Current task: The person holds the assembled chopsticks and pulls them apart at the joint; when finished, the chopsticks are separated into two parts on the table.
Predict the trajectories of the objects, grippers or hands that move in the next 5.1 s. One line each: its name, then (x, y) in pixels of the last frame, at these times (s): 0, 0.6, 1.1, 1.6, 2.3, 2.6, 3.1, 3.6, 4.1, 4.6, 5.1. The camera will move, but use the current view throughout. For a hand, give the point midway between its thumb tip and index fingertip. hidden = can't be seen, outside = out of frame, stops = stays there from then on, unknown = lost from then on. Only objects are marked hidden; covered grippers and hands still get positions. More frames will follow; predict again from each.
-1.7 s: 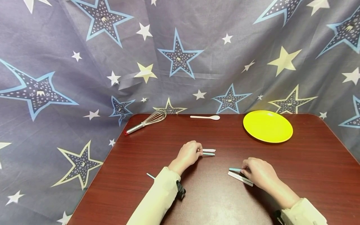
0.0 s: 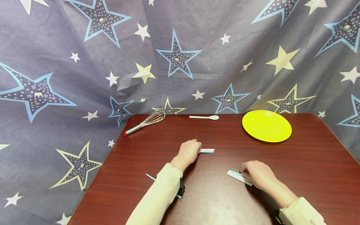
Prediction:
light blue chopstick half: (178, 196) (178, 196) (178, 196) (178, 196) (178, 196) (178, 196) (178, 196) (178, 196) (178, 196) (178, 196) (171, 196)
left hand: (193, 151) (194, 151) (195, 152) (197, 151) (200, 150) (199, 150) (192, 153) (187, 156) (178, 165) (168, 177) (161, 182)

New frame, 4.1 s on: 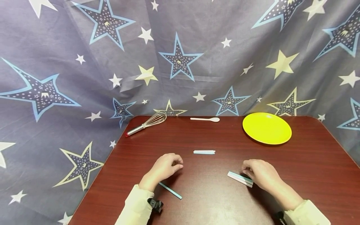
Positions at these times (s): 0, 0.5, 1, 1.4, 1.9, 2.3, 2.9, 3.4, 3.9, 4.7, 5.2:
light blue chopstick half: (161, 184) (160, 183) (158, 182) (159, 182) (160, 182) (161, 183) (169, 181) (183, 178) (195, 177) (208, 178) (209, 179)
light blue chopstick half: (173, 193) (173, 193) (173, 193) (174, 192) (175, 191) (177, 188) (187, 186) (200, 183) (213, 180) (225, 180) (225, 180)
left hand: (179, 165) (169, 177) (162, 182) (160, 184) (161, 184) (163, 183) (170, 181) (184, 179) (195, 176) (210, 177) (215, 178)
right hand: (240, 171) (239, 172) (239, 172) (238, 172) (237, 173) (237, 173) (236, 173) (233, 173) (227, 173) (218, 180) (217, 182)

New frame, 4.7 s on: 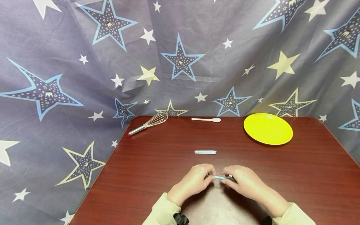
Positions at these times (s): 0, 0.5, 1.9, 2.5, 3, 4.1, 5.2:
light blue chopstick half: (210, 176) (212, 178) (213, 178) (212, 178) (212, 178) (206, 171) (204, 167)
light blue chopstick half: (227, 179) (227, 179) (229, 179) (230, 179) (230, 179) (237, 172) (241, 173)
left hand: (211, 176) (216, 178) (215, 180) (214, 180) (216, 179) (203, 171) (198, 167)
right hand: (219, 179) (218, 182) (222, 181) (222, 181) (221, 180) (229, 172) (234, 174)

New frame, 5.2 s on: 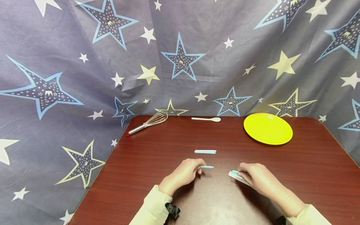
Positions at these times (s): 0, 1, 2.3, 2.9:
light blue chopstick half: (204, 167) (205, 158) (207, 154) (206, 153)
left hand: (198, 167) (198, 158) (199, 153) (198, 153)

